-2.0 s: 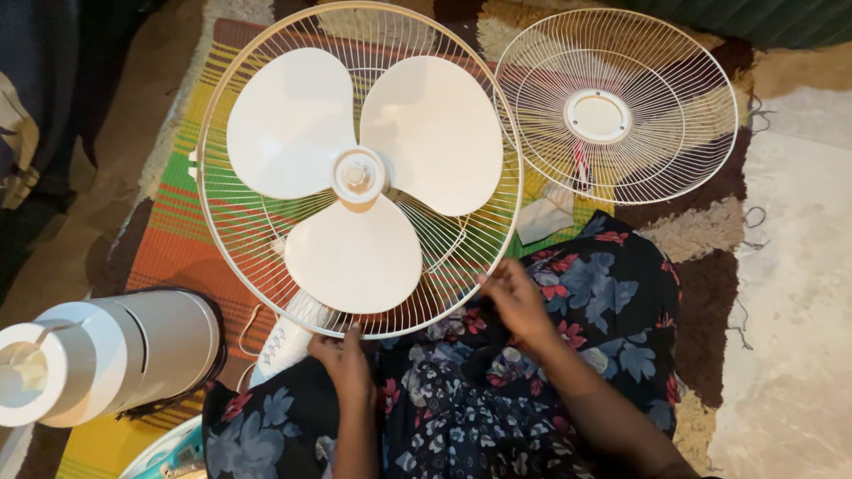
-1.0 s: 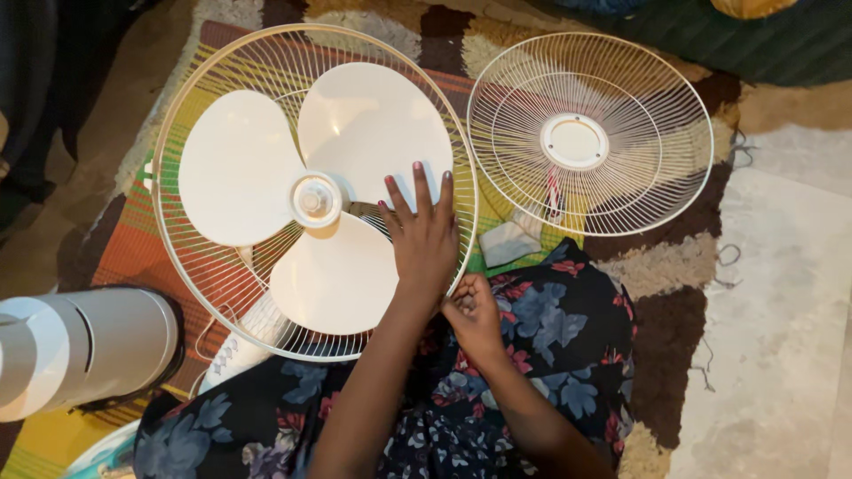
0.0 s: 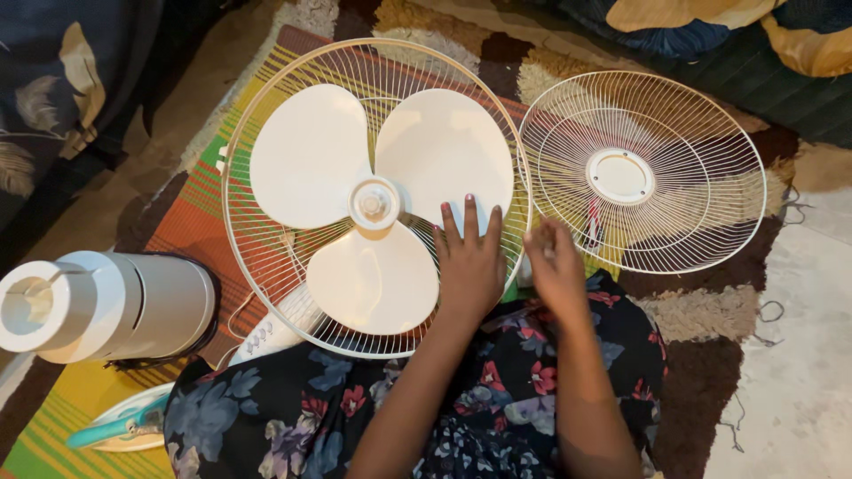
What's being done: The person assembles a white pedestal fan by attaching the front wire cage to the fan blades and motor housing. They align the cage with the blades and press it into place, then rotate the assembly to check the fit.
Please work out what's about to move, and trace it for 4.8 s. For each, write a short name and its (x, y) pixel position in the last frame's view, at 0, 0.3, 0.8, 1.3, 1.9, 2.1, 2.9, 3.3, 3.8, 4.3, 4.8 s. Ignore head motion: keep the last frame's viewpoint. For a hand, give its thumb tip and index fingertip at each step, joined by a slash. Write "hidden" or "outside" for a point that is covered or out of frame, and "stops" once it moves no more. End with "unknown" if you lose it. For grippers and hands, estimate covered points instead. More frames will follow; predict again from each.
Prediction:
white fan with blades and rear cage: (375, 204) (372, 210) (372, 216) (379, 214) (383, 229) (384, 228) (390, 248) (392, 243) (421, 237) (418, 260) (430, 246)
white front wire cage: (620, 176) (620, 176) (620, 176) (620, 176) (620, 176) (620, 176) (620, 176) (614, 186) (670, 168) (560, 213) (449, 259)
left hand: (499, 250)/(500, 206) (509, 203)/(497, 152) (506, 181)/(499, 130) (508, 201)/(505, 155) (472, 167)/(453, 119) (472, 163)/(452, 117) (374, 292)/(366, 257) (235, 308)/(226, 301) (264, 307)/(274, 295) (261, 328)/(264, 276) (308, 327)/(285, 291)
right hand: (525, 236)/(537, 219) (515, 193)/(521, 180) (519, 206)/(525, 198) (523, 197)/(531, 190) (530, 196)/(534, 176) (534, 207)/(538, 185) (553, 220)/(558, 206) (557, 260)/(561, 243) (758, 207)/(743, 211) unknown

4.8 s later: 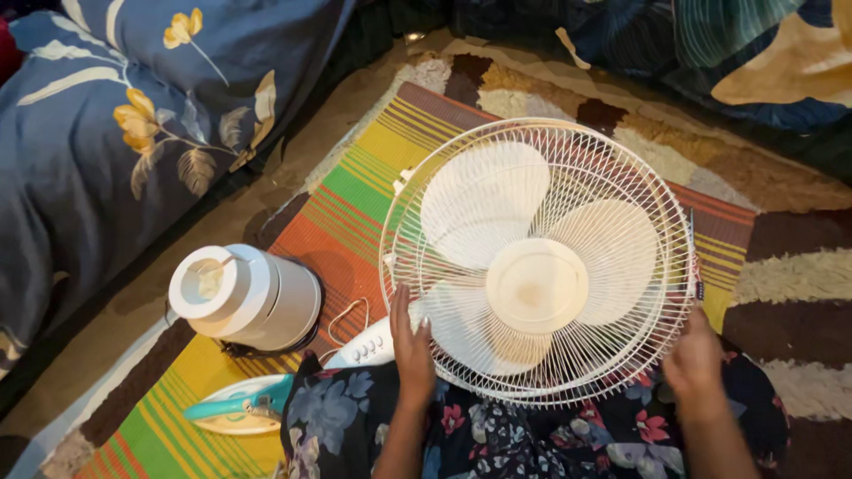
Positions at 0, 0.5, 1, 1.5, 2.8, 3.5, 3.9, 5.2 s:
white fan with blades and rear cage: (524, 266) (518, 272) (511, 271) (504, 274) (525, 266) (513, 278) (508, 275) (516, 283)
white front wire cage: (537, 282) (534, 291) (526, 287) (520, 292) (532, 285) (526, 299) (522, 296) (528, 303)
left hand: (425, 321)/(406, 289) (415, 319)/(379, 301) (421, 304)/(384, 284) (410, 311)/(379, 290) (413, 312)/(386, 289) (404, 307)/(372, 276) (418, 315)/(372, 275) (429, 319)/(378, 283)
right hand: (705, 299)/(683, 296) (659, 307)/(679, 285) (643, 302)/(667, 281) (636, 309)/(662, 286) (597, 282)/(656, 245) (641, 235)/(667, 205) (618, 224)/(641, 193) (626, 226)/(637, 201)

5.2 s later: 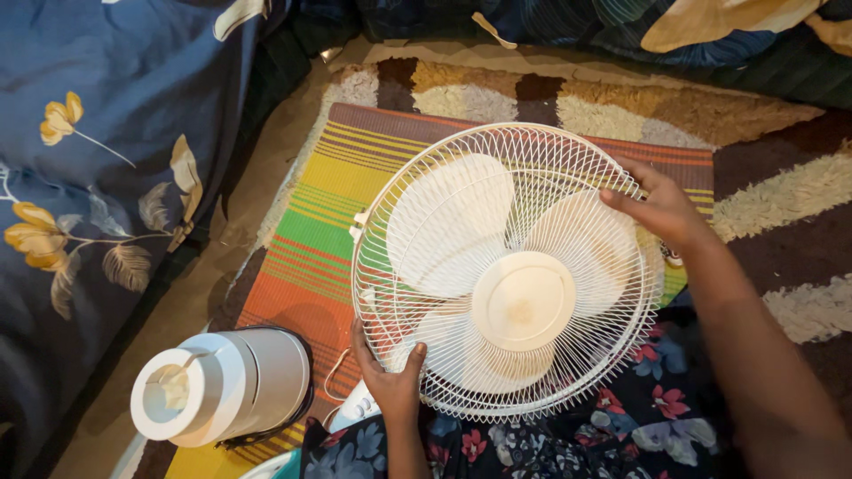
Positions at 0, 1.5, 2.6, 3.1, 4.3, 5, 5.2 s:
white fan with blades and rear cage: (505, 274) (478, 262) (487, 264) (487, 266) (487, 267) (505, 282) (507, 287)
white front wire cage: (522, 298) (498, 294) (503, 293) (501, 297) (499, 298) (518, 308) (521, 310)
left hand: (423, 345)/(360, 321) (409, 343)/(351, 321) (409, 340)/(351, 314) (405, 343)/(349, 317) (417, 350)/(354, 319) (427, 355)/(359, 322) (429, 361)/(360, 328)
right hand: (603, 195)/(608, 163) (640, 251)/(633, 242) (634, 258)/(636, 243) (637, 263)/(642, 246) (647, 254)/(648, 252) (656, 216)/(669, 192) (585, 199)/(604, 137)

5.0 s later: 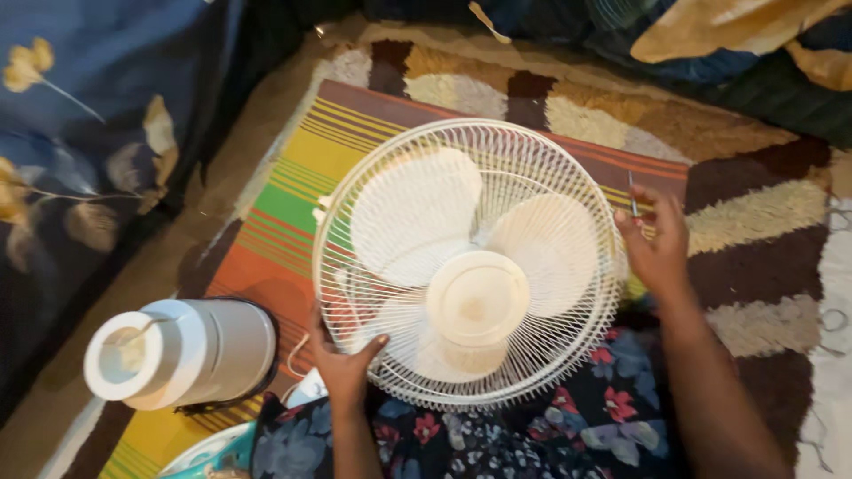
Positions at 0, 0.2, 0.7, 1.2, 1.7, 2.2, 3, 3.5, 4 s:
white fan with blades and rear cage: (467, 269) (467, 274) (460, 274) (454, 268) (452, 270) (454, 265) (453, 261) stops
white front wire cage: (478, 295) (482, 298) (477, 298) (471, 293) (472, 296) (471, 288) (468, 286) (463, 285) (461, 282)
left hand: (386, 336)/(322, 300) (388, 341)/(322, 306) (385, 336)/(322, 306) (382, 329)/(317, 303) (369, 328)/(317, 304) (366, 321)/(318, 298) (361, 319)/(313, 299) (489, 364)/(445, 332) (525, 379)/(507, 333)
right hand: (616, 214)/(631, 192) (547, 192)/(570, 132) (469, 208)/(490, 115) (457, 195)/(474, 123) (451, 192)/(471, 127) (441, 178)/(464, 117) (482, 196)/(503, 108) (476, 194)/(500, 116) (536, 223)/(552, 146)

